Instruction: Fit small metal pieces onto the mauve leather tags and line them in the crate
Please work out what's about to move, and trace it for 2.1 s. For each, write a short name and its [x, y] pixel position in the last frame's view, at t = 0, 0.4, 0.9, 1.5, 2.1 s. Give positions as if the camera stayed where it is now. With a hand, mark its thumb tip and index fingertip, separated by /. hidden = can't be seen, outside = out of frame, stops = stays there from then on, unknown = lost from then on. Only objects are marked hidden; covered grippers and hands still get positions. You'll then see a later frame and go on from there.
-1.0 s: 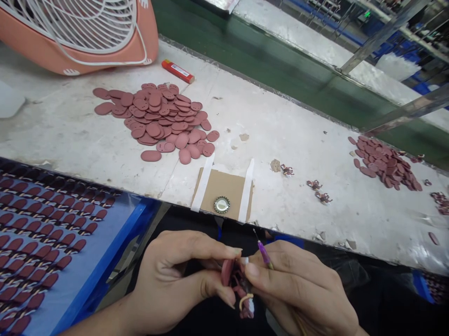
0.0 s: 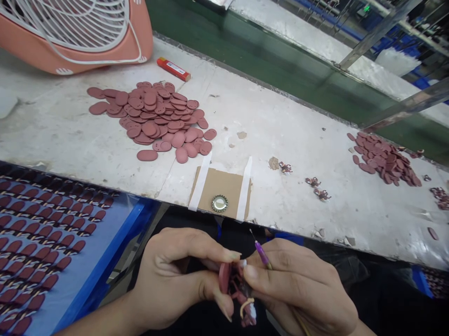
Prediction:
wooden glue applicator with purple tip: [288, 301] [291, 303] [292, 300] [311, 287] [287, 290]
mauve oval tag: [224, 277] [225, 279] [227, 277] [221, 248] [225, 251]
small dark red ornament piece: [244, 302] [246, 306] [247, 303] [229, 250] [229, 246]
left hand: [240, 290]/[242, 260] [240, 287]/[240, 262] [242, 288]/[241, 261] [222, 248]/[229, 232] [222, 241]/[235, 244]
right hand: [252, 280]/[243, 276] [252, 290]/[246, 281] [250, 284]/[245, 277] [271, 272]/[274, 234] [237, 250]/[230, 246]

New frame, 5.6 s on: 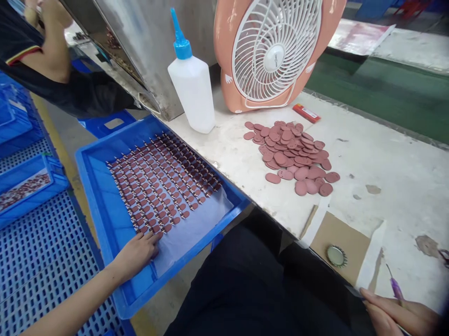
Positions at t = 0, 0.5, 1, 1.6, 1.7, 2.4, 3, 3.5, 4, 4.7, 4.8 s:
mauve oval tag: [273, 178] [273, 178] [315, 223] outside outside [317, 251] [326, 258] [404, 314] [395, 310] [307, 236] [313, 239]

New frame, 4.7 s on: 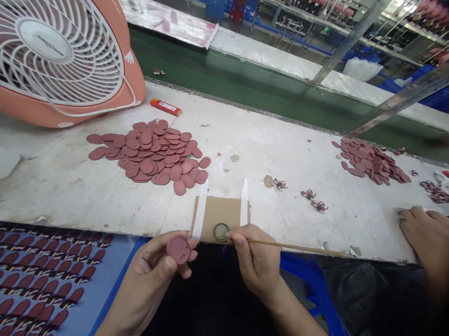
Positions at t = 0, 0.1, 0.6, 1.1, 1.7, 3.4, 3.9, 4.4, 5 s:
wooden glue applicator with purple tip: [284, 245] [286, 246] [360, 317] [360, 307] [284, 243] hidden hidden [424, 331] outside
mauve oval tag: [178, 250] [181, 251] [231, 263] [236, 264] [189, 251] hidden hidden [280, 264] [272, 284]
small dark red ornament piece: [159, 72] [159, 72] [159, 72] [159, 72] [159, 72] hidden [250, 58] [323, 267] [283, 278]
left hand: [179, 253]/[183, 236] [183, 253]/[186, 237] [233, 270]/[232, 248] [236, 271]/[237, 251] [194, 252]/[193, 237] unknown
right hand: [239, 235]/[226, 239] [240, 235]/[227, 239] [301, 300]/[267, 287] [291, 288]/[262, 283] [238, 234]/[227, 239] unknown

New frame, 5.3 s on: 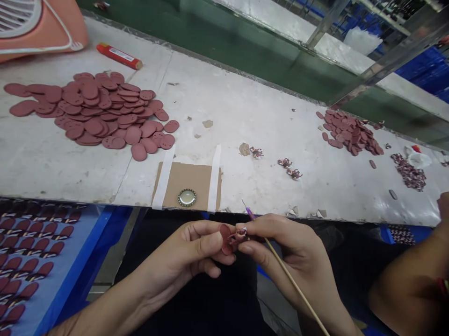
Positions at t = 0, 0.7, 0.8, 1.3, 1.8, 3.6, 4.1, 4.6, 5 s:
wooden glue applicator with purple tip: [289, 275] [283, 272] [281, 273] [276, 274] [272, 274] hidden hidden hidden [279, 267]
mauve oval tag: [226, 240] [223, 237] [223, 238] [223, 236] [222, 236] [224, 291] [219, 283] [219, 251] [219, 234]
small dark red ornament piece: [239, 235] [235, 237] [234, 237] [232, 237] [230, 239] [233, 317] [229, 312] [232, 276] [230, 233]
left hand: [228, 234]/[235, 236] [227, 232]/[230, 234] [228, 233]/[232, 235] [227, 230]/[232, 238] [226, 232]/[230, 239] [237, 312]/[235, 271] [226, 317]/[226, 268] [223, 268]/[231, 252] [220, 227]/[228, 231]
right hand: [241, 243]/[238, 235] [238, 242]/[233, 235] [239, 243]/[235, 237] [238, 243]/[230, 237] [236, 244]/[231, 245] unknown

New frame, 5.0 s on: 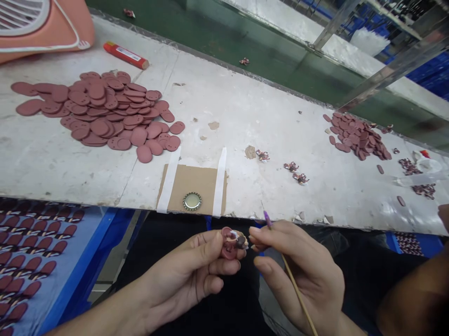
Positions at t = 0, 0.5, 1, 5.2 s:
wooden glue applicator with purple tip: [293, 283] [282, 284] [299, 289] hidden
mauve oval tag: [228, 243] [222, 251] [220, 255] hidden
small dark red ornament piece: [238, 241] [230, 247] [227, 249] hidden
mauve oval tag: [145, 153] [145, 153] [145, 153] [142, 163]
left hand: [229, 235]/[236, 239] [222, 242]/[235, 249] [219, 248]/[223, 254] [129, 158]/[139, 169]
right hand: [260, 256]/[254, 233] [237, 257]/[233, 250] [229, 259]/[226, 250] unknown

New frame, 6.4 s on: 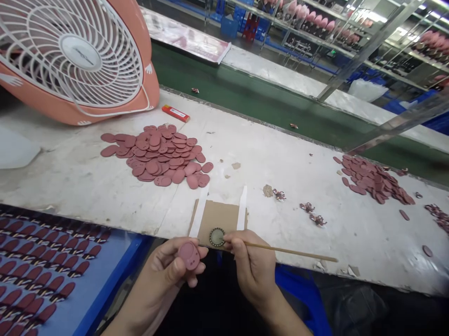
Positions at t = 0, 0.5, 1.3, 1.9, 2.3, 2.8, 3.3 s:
wooden glue applicator with purple tip: [279, 249] [319, 284] [313, 285] [278, 244] [307, 279] [305, 276] [276, 233]
mauve oval tag: [189, 256] [201, 263] [203, 264] [190, 255] [197, 261] [198, 262] [194, 257]
left hand: [192, 253]/[196, 244] [200, 268]/[207, 252] [204, 266]/[209, 252] [191, 255]/[196, 245] [198, 263]/[203, 250] [199, 263]/[204, 249] [197, 256]/[201, 246]
right hand: [236, 240]/[221, 239] [274, 272]/[244, 271] [261, 266]/[236, 265] [233, 239]/[221, 242] [251, 272]/[225, 274] [249, 262]/[226, 263] [232, 232]/[220, 239]

